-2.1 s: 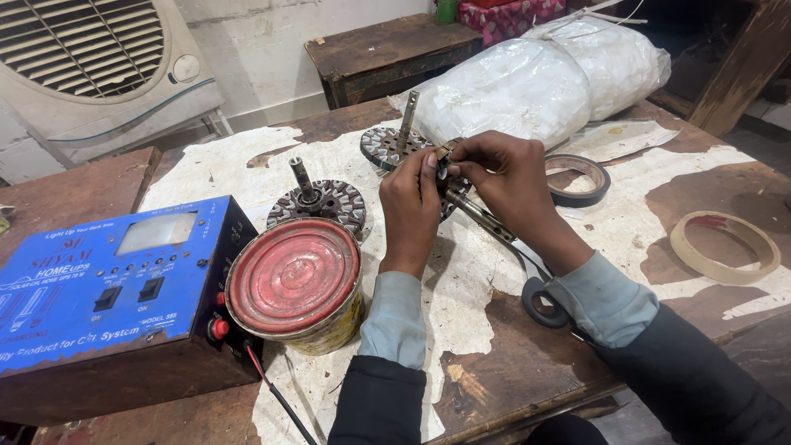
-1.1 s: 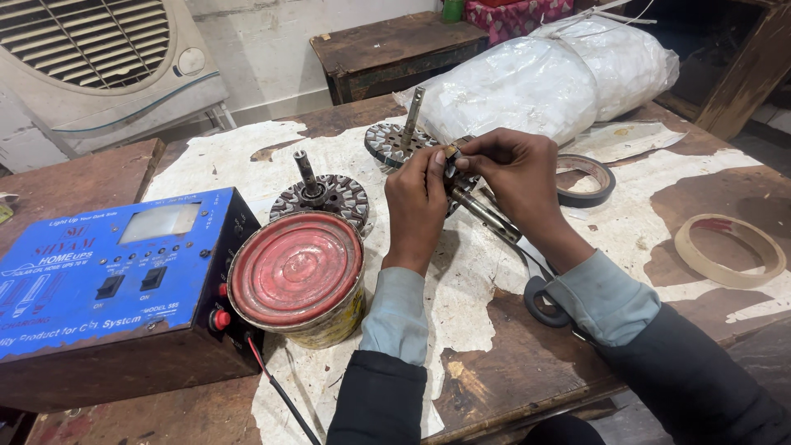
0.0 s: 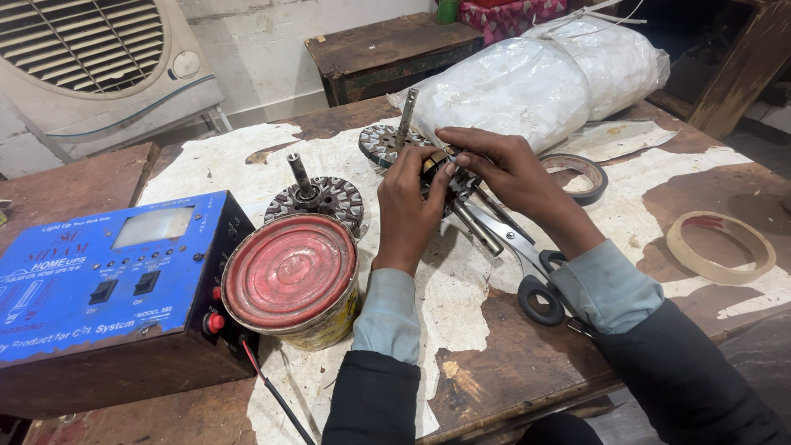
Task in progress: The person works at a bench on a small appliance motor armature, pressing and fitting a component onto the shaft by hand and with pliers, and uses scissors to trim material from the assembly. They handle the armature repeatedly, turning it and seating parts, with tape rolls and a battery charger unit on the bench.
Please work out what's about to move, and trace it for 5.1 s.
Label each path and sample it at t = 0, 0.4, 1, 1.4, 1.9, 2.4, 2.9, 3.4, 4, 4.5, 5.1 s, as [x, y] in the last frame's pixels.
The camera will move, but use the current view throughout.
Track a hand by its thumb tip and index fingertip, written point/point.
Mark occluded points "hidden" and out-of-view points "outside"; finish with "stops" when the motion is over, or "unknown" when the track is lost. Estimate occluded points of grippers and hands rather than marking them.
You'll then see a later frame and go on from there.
round motor armature with steel shaft: [445, 180] [446, 180] [445, 179] [446, 179] [443, 177] [442, 171] [424, 179] [457, 226] [459, 234] [461, 229] [471, 229]
large black-handled scissors: [525, 253] [525, 253] [525, 253] [525, 253] [525, 253] [525, 253] [525, 253] [518, 285] [657, 312] [541, 261] [568, 261]
left hand: [450, 163]/[437, 154] [450, 167]/[436, 157] [447, 168]/[436, 154] [448, 163]/[434, 156] [434, 156]/[425, 141] [442, 151]/[420, 157] [420, 156]/[399, 160] [482, 203]/[461, 194] [477, 219]/[458, 203] [477, 214]/[461, 201] [486, 216]/[469, 206]
right hand: [457, 159]/[439, 131] [454, 159]/[443, 141] [459, 158]/[441, 138] [458, 158]/[445, 135] [468, 162]/[488, 146] [479, 206]/[484, 193] [561, 304]/[536, 246] [523, 319]/[550, 290] [650, 304]/[633, 262] [525, 321]/[554, 248] [523, 336]/[586, 239]

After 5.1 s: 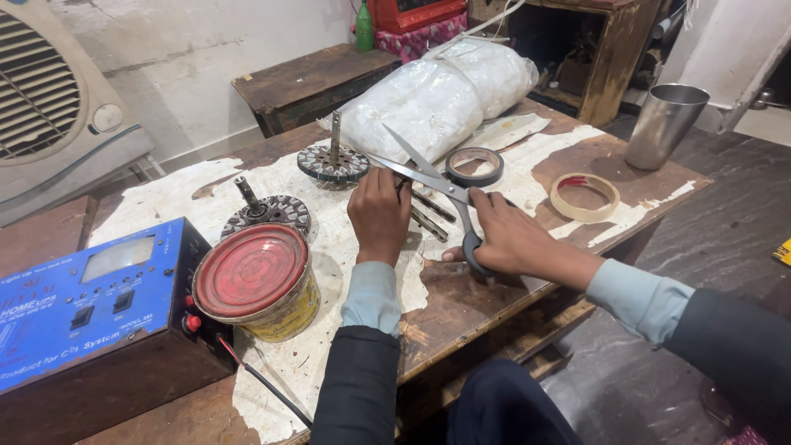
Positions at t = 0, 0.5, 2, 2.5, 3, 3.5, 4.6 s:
right hand: [444, 260]/[478, 190] [441, 260]/[475, 185] [447, 252]/[474, 207] [449, 257]/[474, 207] [446, 265]/[478, 202] [448, 267]/[476, 202] [465, 248]/[472, 189]

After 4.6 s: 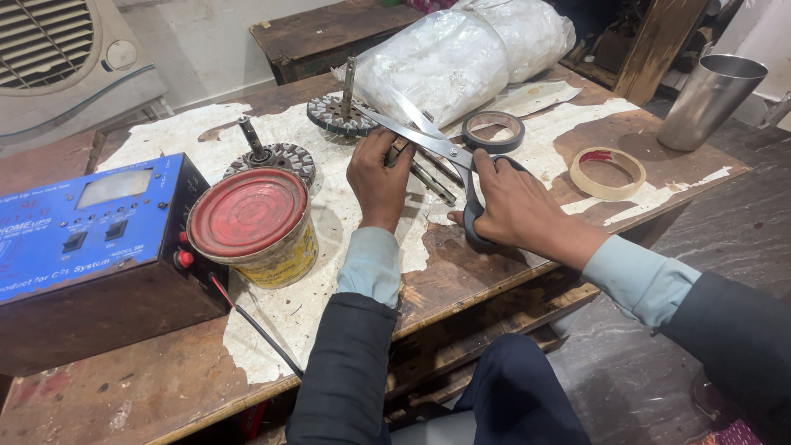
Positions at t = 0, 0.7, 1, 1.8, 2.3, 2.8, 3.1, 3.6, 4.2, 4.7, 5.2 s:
right hand: [466, 210]/[481, 146] [472, 207]/[485, 166] [455, 215]/[482, 161] [461, 217]/[486, 149] [450, 219]/[483, 176] [461, 211]/[485, 175] [460, 212]/[488, 180] [442, 211]/[482, 165] [441, 222]/[481, 182] [430, 229]/[472, 180] [433, 231]/[476, 185]

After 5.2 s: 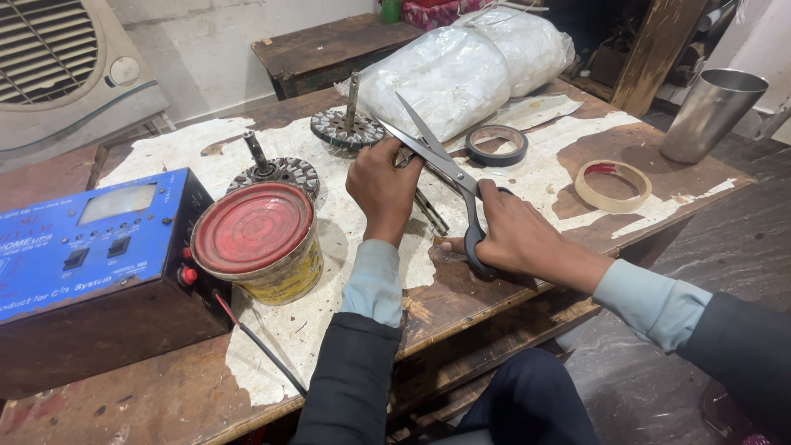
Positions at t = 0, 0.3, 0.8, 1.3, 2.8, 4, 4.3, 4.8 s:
large black-handled scissors: [462, 180] [464, 177] [465, 179] [463, 179] [461, 171] [457, 161] [468, 169] [469, 181]
right hand: [443, 244]/[486, 197] [453, 238]/[488, 201] [453, 239]/[491, 204] [484, 229]/[494, 200] [452, 235]/[493, 200] [456, 225]/[487, 193] [451, 226]/[490, 171] [459, 246]/[494, 189]

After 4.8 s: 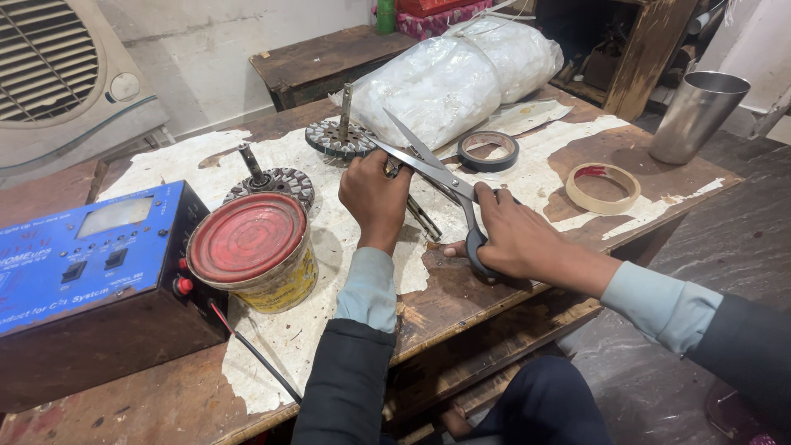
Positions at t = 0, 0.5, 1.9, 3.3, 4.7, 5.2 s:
round motor armature with steel shaft: [395, 185] [394, 185] [395, 188] [395, 189] [381, 176] [387, 172]
large black-handled scissors: [457, 185] [456, 185] [454, 189] [456, 187] [447, 164] [447, 164]
left hand: [408, 163]/[396, 158] [409, 164]/[395, 154] [411, 164]/[396, 160] [411, 162]/[396, 158] [389, 148]/[394, 144] [393, 145]/[390, 145]
right hand: [449, 248]/[483, 192] [443, 243]/[476, 186] [449, 242]/[478, 196] [442, 243]/[481, 199] [419, 164]/[412, 134] [412, 160]/[401, 131]

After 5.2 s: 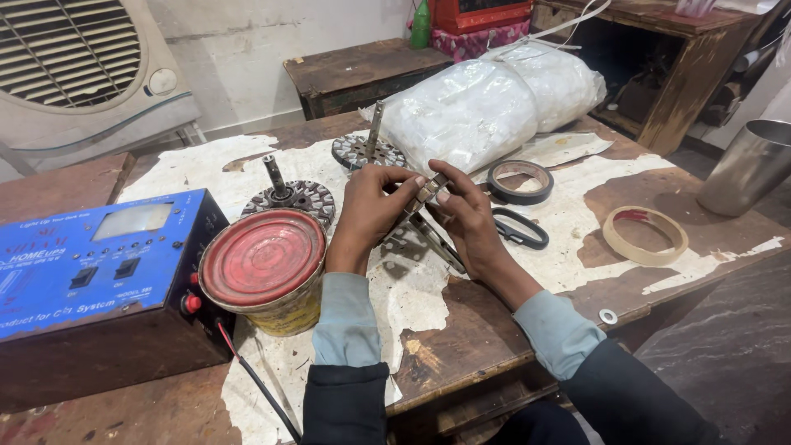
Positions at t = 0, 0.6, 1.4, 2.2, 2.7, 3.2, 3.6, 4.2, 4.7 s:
round motor armature with steel shaft: [412, 208] [408, 209] [407, 208] [405, 207] [407, 207] [409, 208] [410, 209] [418, 201] [381, 194]
left hand: [421, 180]/[418, 177] [417, 184]/[416, 181] [417, 185]/[413, 185] [416, 184]/[410, 183] [417, 184]/[412, 184] [419, 184]/[412, 185] [419, 183]/[413, 186] [436, 192]/[431, 170] [372, 166]/[363, 161]
right hand: [440, 199]/[431, 165] [434, 198]/[428, 171] [432, 199]/[424, 170] [431, 204]/[424, 173] [431, 199]/[423, 172] [440, 206]/[426, 172] [435, 203]/[427, 173] [454, 179]/[450, 165] [449, 214]/[454, 204]

